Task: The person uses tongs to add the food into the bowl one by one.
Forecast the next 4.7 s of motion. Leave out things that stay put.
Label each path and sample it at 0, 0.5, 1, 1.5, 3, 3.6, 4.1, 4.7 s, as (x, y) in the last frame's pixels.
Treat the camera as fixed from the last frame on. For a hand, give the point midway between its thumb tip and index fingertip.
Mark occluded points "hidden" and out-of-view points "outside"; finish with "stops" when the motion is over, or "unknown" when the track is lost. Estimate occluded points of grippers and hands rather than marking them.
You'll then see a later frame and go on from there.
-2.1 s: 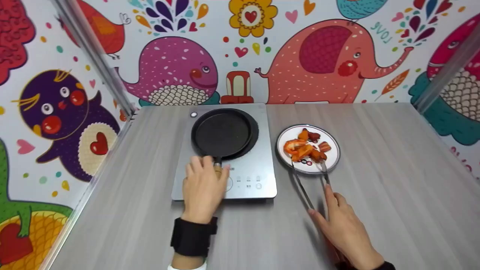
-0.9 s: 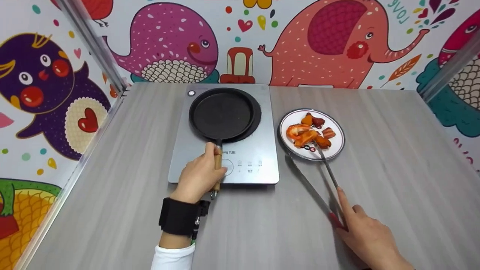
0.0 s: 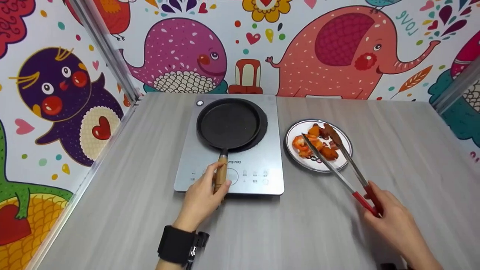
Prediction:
metal tongs with red handles: (347, 174) (331, 172) (336, 171) (335, 175) (329, 159) (336, 165) (342, 161) (335, 154)
orange chicken wing: (313, 149) (313, 149) (313, 149) (313, 149) (305, 137) (315, 142) (321, 138) (313, 130)
right hand: (367, 199) (353, 197) (353, 196) (354, 199) (347, 177) (358, 187) (363, 187) (355, 179)

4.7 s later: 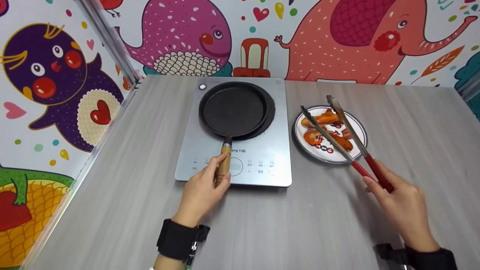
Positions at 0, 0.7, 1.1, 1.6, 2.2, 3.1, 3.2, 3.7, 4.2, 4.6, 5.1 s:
metal tongs with red handles: (348, 146) (318, 132) (283, 127) (262, 114) (246, 110) (249, 110) (249, 111) (251, 111) (267, 115) (290, 127) (315, 147)
orange chicken wing: (325, 119) (294, 104) (260, 101) (237, 95) (224, 94) (228, 97) stops
right hand: (369, 173) (340, 158) (304, 150) (281, 134) (267, 124) (269, 124) (269, 124) (273, 127) (289, 135) (311, 151) (337, 177)

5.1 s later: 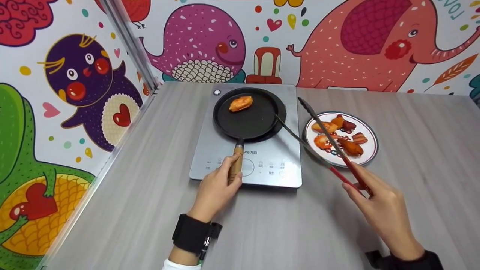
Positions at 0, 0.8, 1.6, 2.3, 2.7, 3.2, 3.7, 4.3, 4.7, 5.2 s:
metal tongs with red handles: (325, 149) (355, 158) (354, 160) (347, 157) (350, 158) (354, 158) (355, 158) (356, 152) (353, 145) (334, 132)
orange chicken wing: (325, 127) (325, 127) (325, 127) (323, 126) (329, 130) (331, 128) (330, 124) (328, 120) (325, 112) (306, 100)
right hand: (347, 178) (375, 187) (373, 187) (364, 181) (366, 182) (369, 184) (369, 183) (370, 178) (367, 169) (347, 155)

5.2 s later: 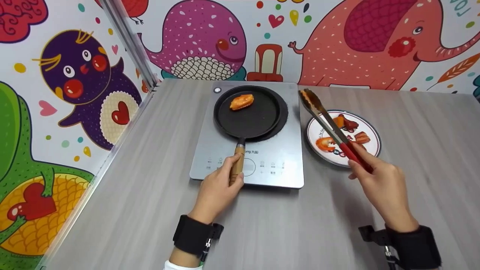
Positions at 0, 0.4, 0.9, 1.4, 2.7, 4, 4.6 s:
metal tongs with red handles: (337, 132) (312, 124) (292, 122) (288, 125) (287, 121) (308, 125) (337, 142)
orange chicken wing: (308, 99) (284, 92) (265, 96) (261, 101) stops
right hand: (350, 156) (326, 147) (307, 144) (303, 145) (308, 138) (330, 151) (357, 169)

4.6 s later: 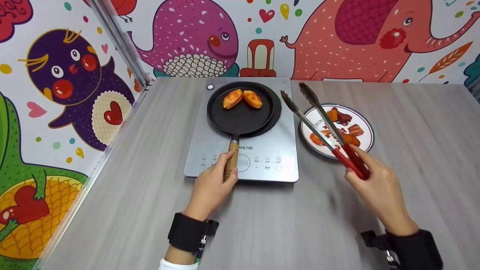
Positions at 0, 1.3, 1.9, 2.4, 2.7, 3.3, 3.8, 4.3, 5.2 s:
metal tongs with red handles: (330, 134) (358, 147) (360, 147) (359, 148) (359, 147) (360, 143) (355, 132) (333, 122) (287, 123)
small orange drumstick: (333, 115) (333, 115) (333, 115) (333, 115) (333, 115) (333, 109) (326, 98) (299, 88) (251, 94)
right hand: (351, 160) (376, 171) (379, 172) (379, 173) (378, 172) (378, 170) (373, 160) (352, 147) (309, 146)

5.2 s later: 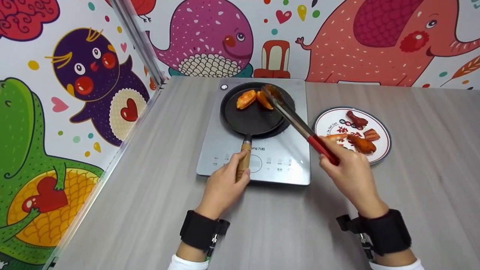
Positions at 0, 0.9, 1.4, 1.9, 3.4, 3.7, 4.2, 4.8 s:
metal tongs with red handles: (301, 125) (292, 133) (293, 131) (297, 129) (352, 153) (362, 155) (382, 153) (383, 155)
small orange drumstick: (265, 95) (253, 105) stops
right hand: (323, 150) (312, 154) (314, 152) (318, 151) (371, 178) (383, 182) (398, 183) (399, 181)

